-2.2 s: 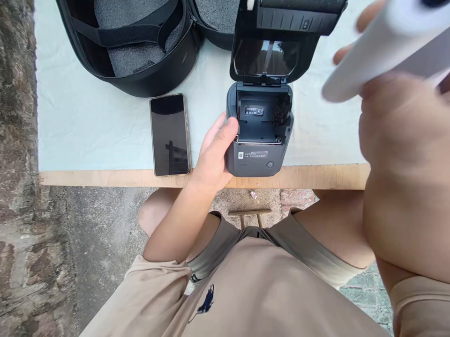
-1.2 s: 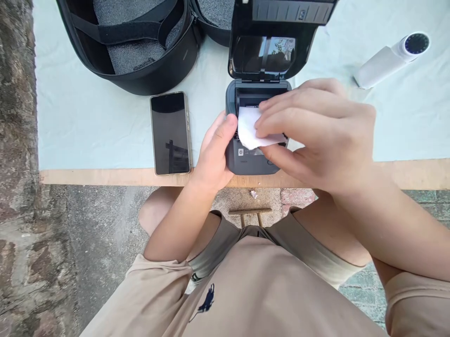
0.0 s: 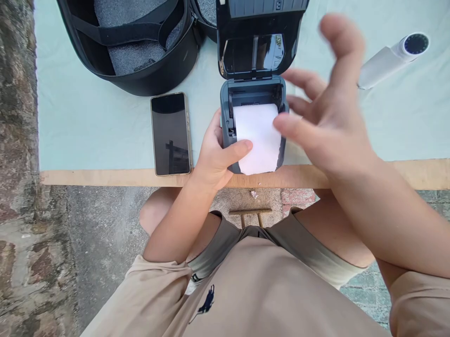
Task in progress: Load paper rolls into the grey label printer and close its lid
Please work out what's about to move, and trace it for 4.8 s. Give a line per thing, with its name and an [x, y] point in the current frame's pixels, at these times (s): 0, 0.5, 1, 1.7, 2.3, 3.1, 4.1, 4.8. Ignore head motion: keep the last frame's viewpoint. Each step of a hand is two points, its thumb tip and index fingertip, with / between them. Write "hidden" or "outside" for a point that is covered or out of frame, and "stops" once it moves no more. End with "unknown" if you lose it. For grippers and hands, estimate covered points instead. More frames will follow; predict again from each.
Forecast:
thick white paper roll: [257, 133] [259, 145] [264, 161] [257, 160] [254, 158] [260, 129] [357, 52] [340, 80]
left hand: [257, 140]/[244, 110] [255, 147]/[233, 95] [253, 143]/[240, 93] [212, 103]/[251, 104] [210, 100]/[245, 108] [218, 103]/[258, 106] [217, 102]/[258, 106] [216, 107]/[257, 105]
right hand: [275, 117]/[311, 10] [271, 126]/[270, 90] [272, 128]/[272, 84] [274, 132]/[264, 71] [270, 145]/[273, 62] [280, 111]/[274, 107] [346, 58]/[351, 49] [314, 91]/[341, 53]

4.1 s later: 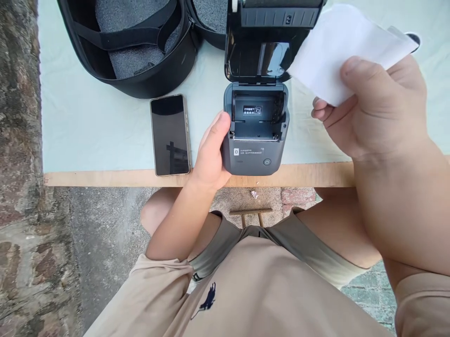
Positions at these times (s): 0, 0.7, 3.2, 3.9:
thick white paper roll: [348, 54] [334, 81] [306, 94] [306, 94]
thin white paper roll with wide black core: [412, 41] [412, 41] [380, 60] [263, 111]
left hand: [214, 104]/[254, 108] [214, 109]/[254, 106] [228, 109]/[255, 107] [236, 112]/[254, 115]
right hand: [337, 60]/[343, 51] [309, 92]/[335, 55] [324, 115]/[325, 47] [269, 117]/[265, 114]

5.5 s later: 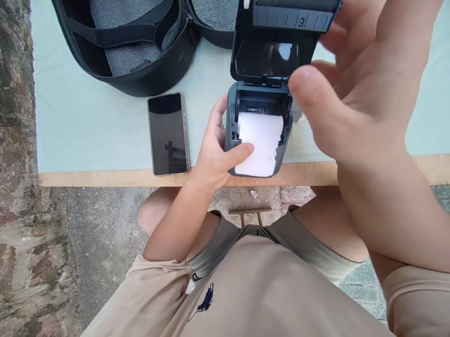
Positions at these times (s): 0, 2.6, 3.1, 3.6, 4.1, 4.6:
thin white paper roll with wide black core: [259, 139] [252, 158] [253, 158] [256, 128] [264, 131] hidden
left hand: [256, 144]/[236, 98] [211, 107]/[241, 106] [217, 107]/[244, 112] [222, 109]/[246, 113] [237, 110]/[254, 110] [226, 107]/[253, 111]

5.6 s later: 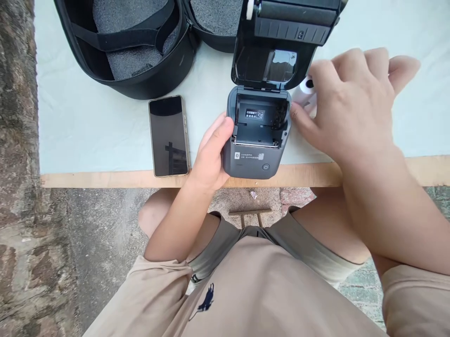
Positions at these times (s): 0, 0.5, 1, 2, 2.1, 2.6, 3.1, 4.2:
thick white paper roll: [304, 93] [387, 37] [330, 73] [260, 117] [257, 118] [247, 131] [251, 134] [253, 167]
left hand: [224, 111]/[251, 114] [231, 113]/[249, 115] [234, 114]/[252, 112] [238, 114]/[252, 112] [235, 111]/[251, 113] [242, 126]/[241, 110] [245, 135]/[239, 112] [244, 129]/[248, 116]
right hand: [297, 102]/[306, 83] [335, 75]/outside unknown

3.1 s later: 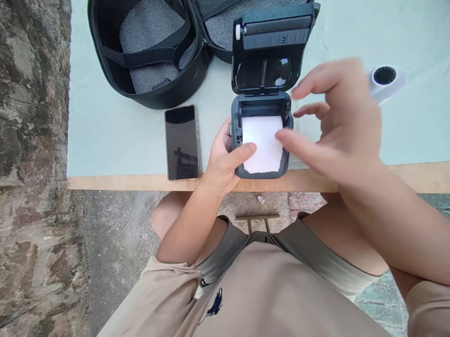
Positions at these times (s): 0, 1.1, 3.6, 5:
thick white paper roll: [262, 140] [263, 171] [327, 88] hidden
left hand: [255, 141]/[249, 119] [255, 135]/[258, 123] [238, 117]/[258, 115] [242, 120]/[254, 116]
right hand: [277, 134]/[285, 97] [264, 148]/[264, 100] [300, 104]/[322, 82] unknown

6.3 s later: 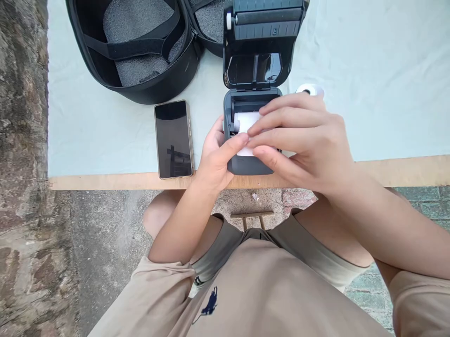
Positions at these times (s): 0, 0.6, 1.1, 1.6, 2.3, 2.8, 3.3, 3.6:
grey label printer: [252, 131] [256, 130] [255, 128] [254, 132] [255, 132] [254, 131] [258, 131] [261, 132]
thin white paper roll with wide black core: [247, 129] [257, 140] [258, 152] [255, 163] [256, 162] [252, 162] [259, 136] [262, 136]
left hand: [246, 130]/[244, 116] [258, 142]/[245, 113] [259, 151]/[237, 107] [244, 126]/[249, 115] [217, 108]/[247, 112] [213, 103]/[245, 115] [229, 114]/[250, 114] [241, 118]/[255, 107]

